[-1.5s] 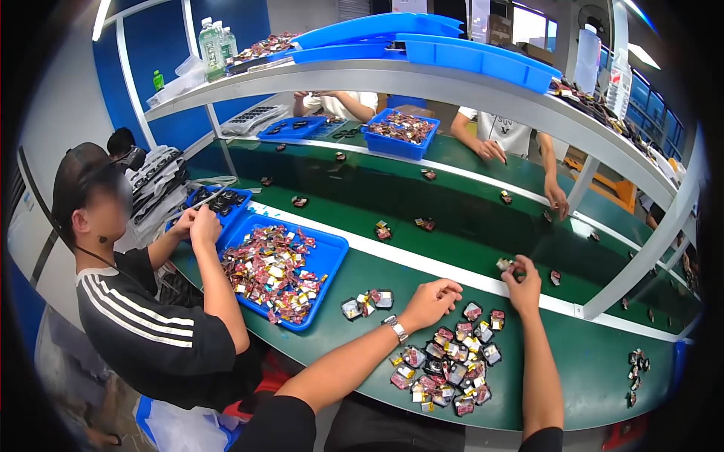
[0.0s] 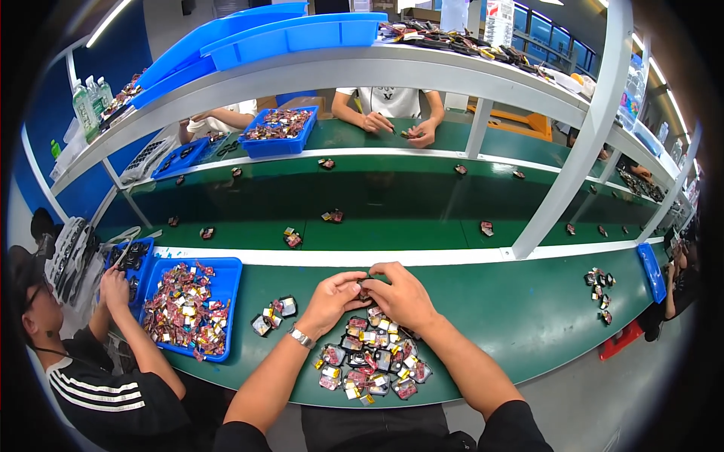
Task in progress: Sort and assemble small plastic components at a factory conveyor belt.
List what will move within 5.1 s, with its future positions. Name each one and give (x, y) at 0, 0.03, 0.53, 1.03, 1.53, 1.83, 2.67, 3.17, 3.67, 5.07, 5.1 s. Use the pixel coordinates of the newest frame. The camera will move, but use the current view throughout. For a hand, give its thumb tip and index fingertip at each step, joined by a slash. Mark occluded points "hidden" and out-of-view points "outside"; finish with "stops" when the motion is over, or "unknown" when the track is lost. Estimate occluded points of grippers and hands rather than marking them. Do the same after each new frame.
right hand: (376, 293)/(370, 284) (376, 293)/(371, 284) (372, 296)/(371, 292) (370, 305)/(368, 299) (369, 300)/(368, 293) (370, 298)/(367, 291) (371, 298)/(364, 290) (369, 295)/(367, 286) (370, 295)/(369, 286) (368, 288)/(369, 276) (368, 288)/(369, 277)

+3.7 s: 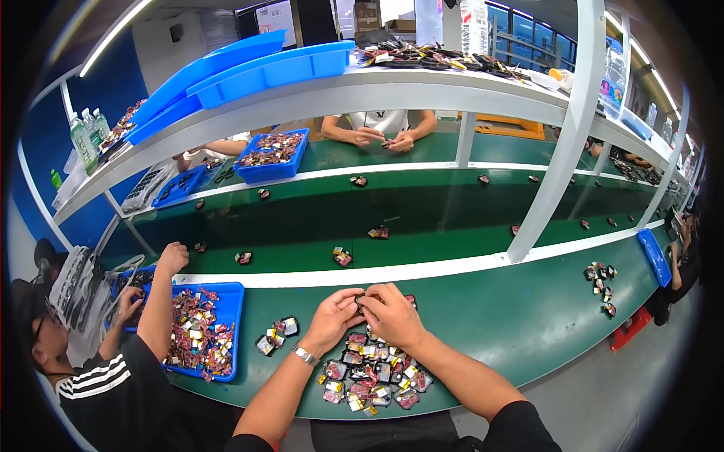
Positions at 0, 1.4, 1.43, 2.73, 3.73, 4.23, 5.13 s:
black plastic shell with red circuit board: (361, 304) (370, 299) (370, 300) hidden (498, 243) stops
black plastic shell with red circuit board: (379, 233) (379, 233) (379, 233) (405, 235) (366, 306) stops
right hand: (367, 311)/(365, 302) (365, 304)/(365, 293) (365, 304)/(365, 293) (416, 249)/(419, 231) (371, 315)/(371, 309) (367, 319)/(367, 314) (365, 315)/(360, 307)

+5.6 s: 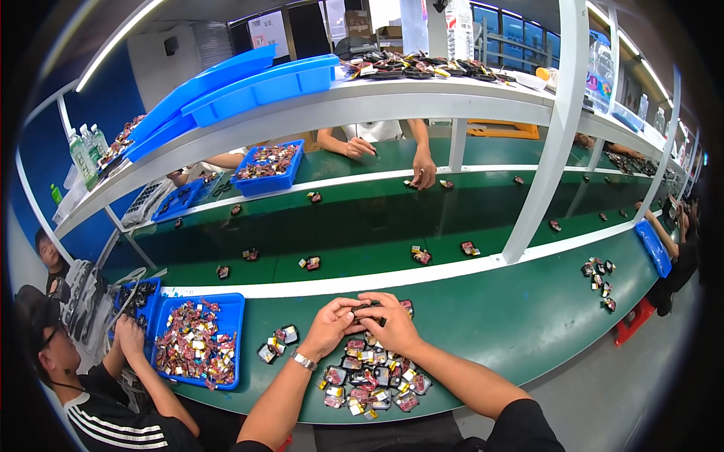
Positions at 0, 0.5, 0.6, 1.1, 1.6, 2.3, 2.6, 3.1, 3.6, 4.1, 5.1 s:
black plastic shell with red circuit board: (362, 313) (360, 312) (363, 310) (363, 310) (361, 309) (356, 309) (358, 309) (356, 308) (408, 258) (460, 251) (460, 251)
black plastic shell with red circuit board: (421, 255) (421, 255) (421, 255) (421, 255) (421, 255) (421, 255) (421, 255) (421, 255) (421, 255) (448, 248) (337, 316)
right hand: (365, 321)/(359, 313) (360, 322)/(354, 312) (361, 322)/(356, 312) (362, 321)/(356, 312) (363, 316)/(360, 308) (362, 315)/(361, 307) (363, 313)/(363, 307) (357, 320)/(359, 305) (416, 259)/(423, 239) (455, 258)/(466, 234) (372, 324)/(366, 314)

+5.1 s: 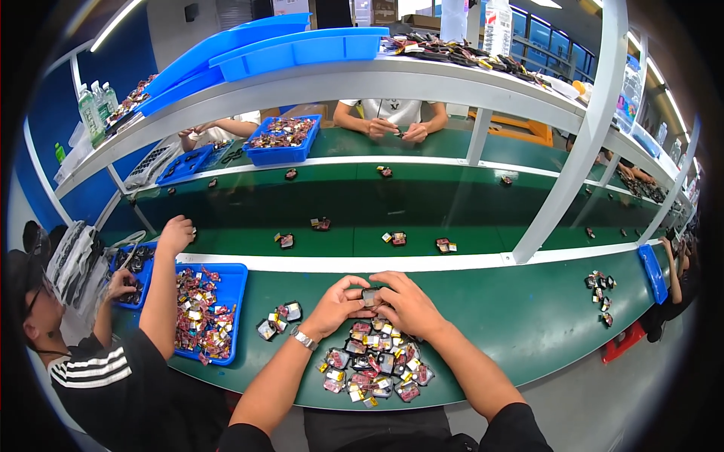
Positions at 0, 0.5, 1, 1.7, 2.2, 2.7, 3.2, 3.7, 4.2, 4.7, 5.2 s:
black plastic shell with red circuit board: (371, 297) (376, 298) (377, 297) (375, 295) (380, 294) (371, 297) (380, 293) (367, 286) (412, 238) (421, 240) (421, 240)
black plastic shell with red circuit board: (396, 238) (396, 238) (396, 238) (396, 238) (396, 238) (396, 238) (396, 238) (396, 238) (396, 238) (440, 248) (356, 305)
left hand: (364, 301)/(368, 286) (366, 304)/(374, 287) (364, 297)/(374, 287) (361, 297)/(369, 288) (360, 297)/(366, 287) (362, 295)/(369, 284) (359, 296)/(365, 285) (355, 289)/(359, 274) (355, 290)/(359, 275) (358, 287)/(365, 277) (359, 289)/(368, 281)
right hand: (380, 309)/(375, 298) (377, 309)/(375, 304) (373, 305)/(371, 298) (370, 307)/(365, 297) (370, 304)/(366, 295) (374, 300)/(371, 292) (373, 303)/(370, 294) (364, 301)/(362, 285) (416, 240)/(429, 223) (456, 241)/(463, 232) (396, 285)/(398, 271)

